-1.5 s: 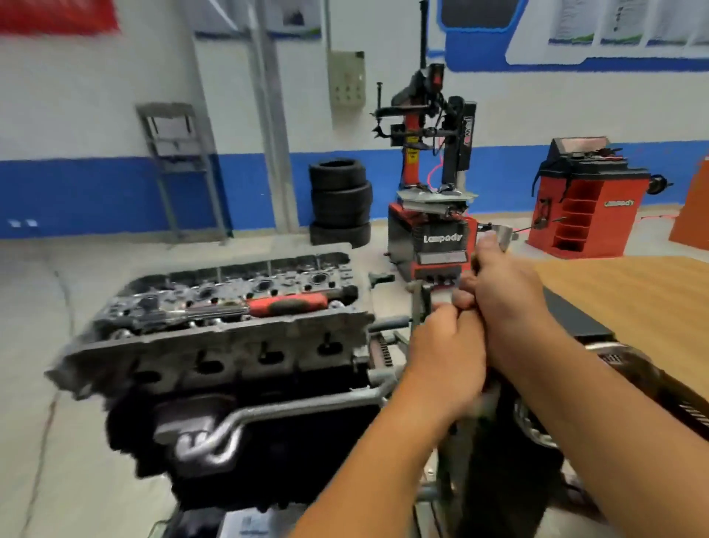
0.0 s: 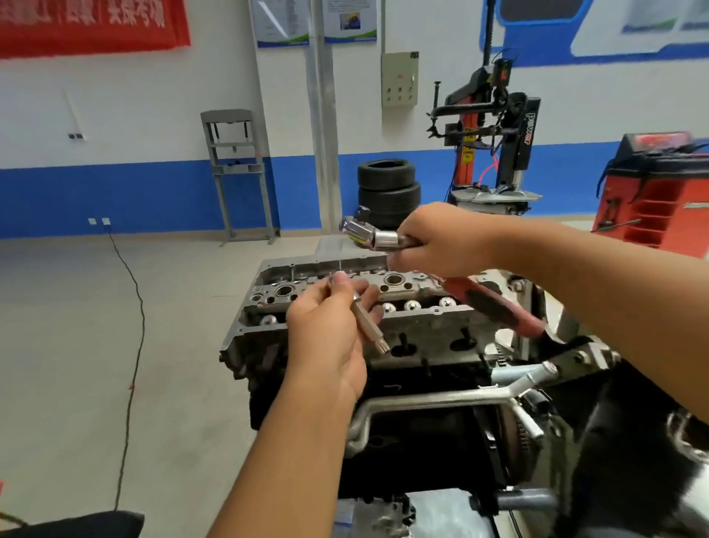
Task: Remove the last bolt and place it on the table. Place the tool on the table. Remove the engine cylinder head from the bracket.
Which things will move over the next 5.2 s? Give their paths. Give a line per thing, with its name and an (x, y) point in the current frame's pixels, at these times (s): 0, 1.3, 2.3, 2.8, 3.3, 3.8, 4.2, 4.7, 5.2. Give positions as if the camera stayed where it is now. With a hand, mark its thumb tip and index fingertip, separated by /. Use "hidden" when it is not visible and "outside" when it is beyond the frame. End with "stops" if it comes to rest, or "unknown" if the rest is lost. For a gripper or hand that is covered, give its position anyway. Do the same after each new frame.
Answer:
aluminium engine cylinder head: (371, 311) (371, 311) (371, 311) (371, 311) (371, 311) (385, 310) (380, 305) (377, 303) (538, 248)

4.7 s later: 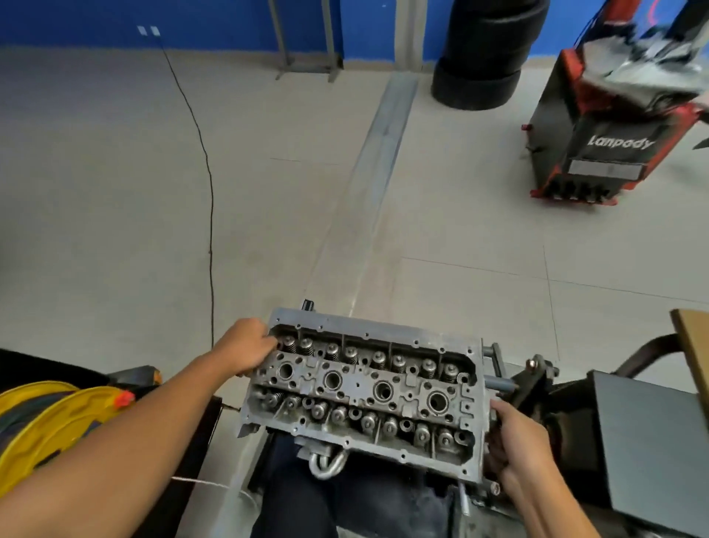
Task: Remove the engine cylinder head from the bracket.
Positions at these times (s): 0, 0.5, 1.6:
aluminium engine cylinder head: (366, 390) (523, 439) outside
left hand: (266, 342)/(260, 359) (371, 377)/(363, 401) outside
right hand: (485, 410)/(483, 417) outside outside

